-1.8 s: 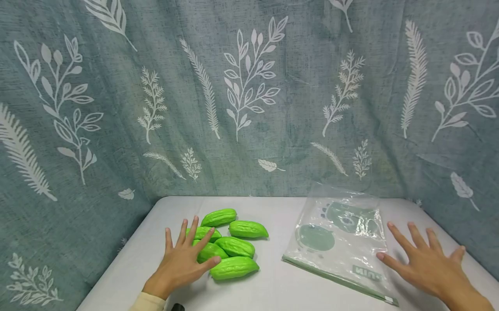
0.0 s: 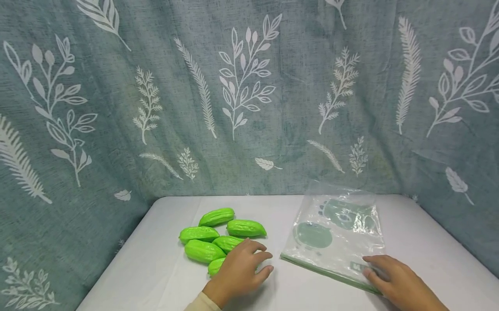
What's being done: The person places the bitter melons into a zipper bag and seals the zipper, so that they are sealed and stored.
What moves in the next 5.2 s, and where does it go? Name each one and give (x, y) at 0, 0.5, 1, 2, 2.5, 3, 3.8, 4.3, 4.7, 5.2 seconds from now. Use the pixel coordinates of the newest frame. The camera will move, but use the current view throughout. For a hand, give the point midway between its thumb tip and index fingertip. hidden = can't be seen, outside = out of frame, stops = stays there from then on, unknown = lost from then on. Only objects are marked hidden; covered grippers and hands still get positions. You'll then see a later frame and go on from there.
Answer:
left hand: (276, 257) (295, 266) (311, 273) (318, 280) (315, 281) (312, 286) (318, 280) (319, 281) (320, 281) (322, 279)
right hand: (362, 262) (358, 267) (356, 270) (360, 268) (361, 264) (362, 271) (362, 272) (359, 264) stops

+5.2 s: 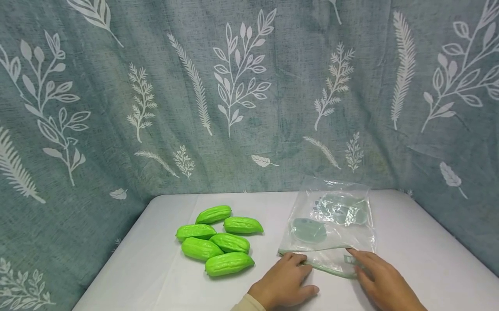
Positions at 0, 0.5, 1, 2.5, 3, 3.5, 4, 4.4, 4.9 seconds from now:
left hand: (318, 274) (319, 273) (318, 276) (312, 254) (316, 259) (319, 274) (315, 257) (314, 254) (314, 264)

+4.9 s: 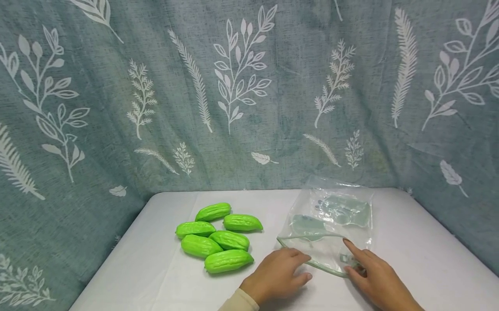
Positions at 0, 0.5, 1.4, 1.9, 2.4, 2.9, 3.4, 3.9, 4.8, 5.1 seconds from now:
left hand: (314, 261) (291, 257) (245, 240) (230, 240) (226, 245) (229, 251) (230, 254) (233, 257) (238, 257) (239, 257)

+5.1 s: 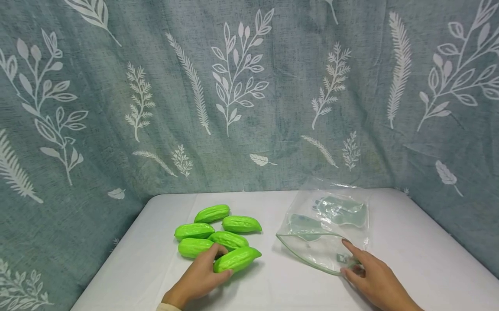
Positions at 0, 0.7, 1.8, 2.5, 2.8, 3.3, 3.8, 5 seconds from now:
green bitter melon: (237, 260) (242, 258) (263, 256) (280, 251) (287, 253) (297, 254) (302, 249) (305, 247)
left hand: (238, 258) (245, 255) (266, 251) (282, 248) (288, 251) (296, 251) (301, 248) (308, 247)

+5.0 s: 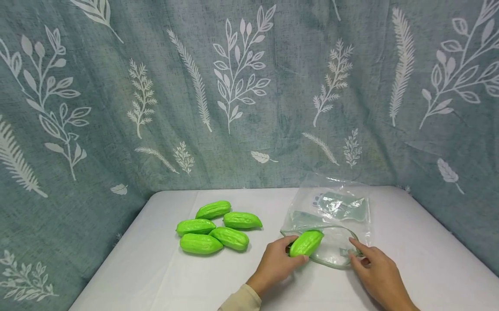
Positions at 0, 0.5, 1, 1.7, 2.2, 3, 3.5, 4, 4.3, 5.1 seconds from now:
green bitter melon: (306, 244) (310, 247) (318, 247) (321, 244) (323, 243) (323, 243) (325, 241) (324, 239) (325, 238) (326, 234)
left hand: (308, 244) (315, 245) (319, 245) (322, 242) (324, 242) (329, 260) (333, 265) (333, 262) (333, 260) (333, 257)

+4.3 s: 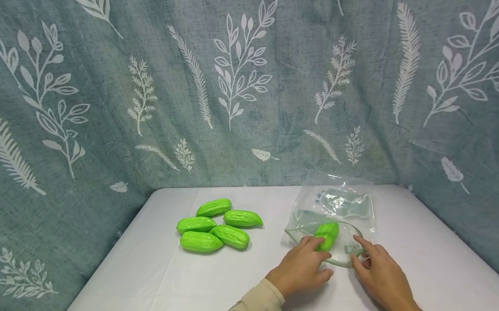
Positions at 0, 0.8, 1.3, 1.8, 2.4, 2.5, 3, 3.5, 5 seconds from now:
left hand: (334, 259) (334, 256) (327, 256) (312, 252) (296, 245) (293, 242) (268, 232) (242, 224) (201, 229)

